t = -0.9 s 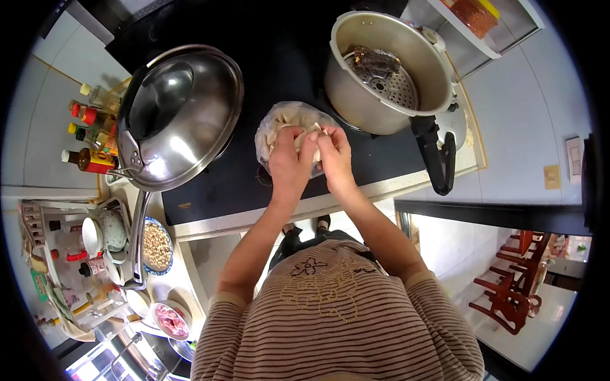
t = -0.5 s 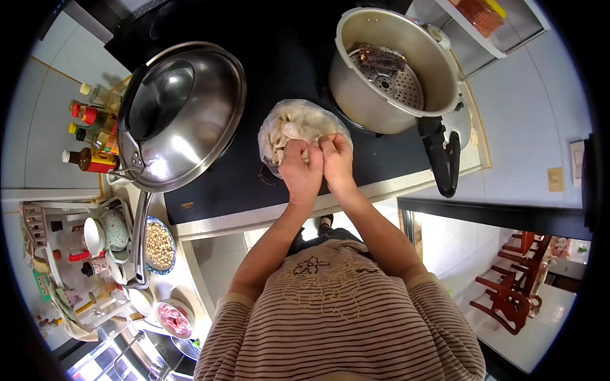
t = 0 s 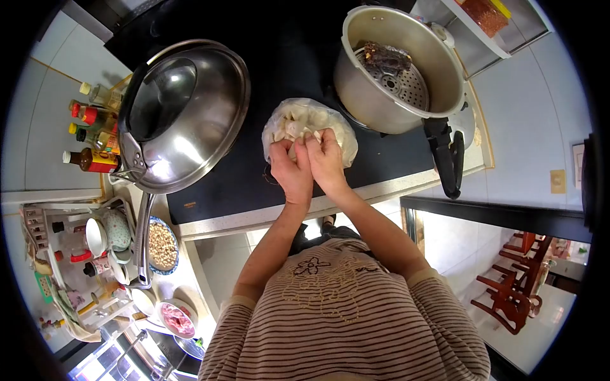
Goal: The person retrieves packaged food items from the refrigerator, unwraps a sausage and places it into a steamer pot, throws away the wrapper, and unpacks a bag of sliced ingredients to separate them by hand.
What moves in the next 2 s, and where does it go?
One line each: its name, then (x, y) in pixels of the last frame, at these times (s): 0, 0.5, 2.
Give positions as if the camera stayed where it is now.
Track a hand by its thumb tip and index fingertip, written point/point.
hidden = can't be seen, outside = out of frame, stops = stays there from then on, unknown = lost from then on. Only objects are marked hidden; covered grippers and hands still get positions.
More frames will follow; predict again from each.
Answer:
left hand: (297, 144)/(291, 145) (272, 132)/(277, 135) (315, 162)/(302, 133)
right hand: (311, 135)/(312, 138) (313, 153)/(313, 146) (308, 136)/(312, 124)

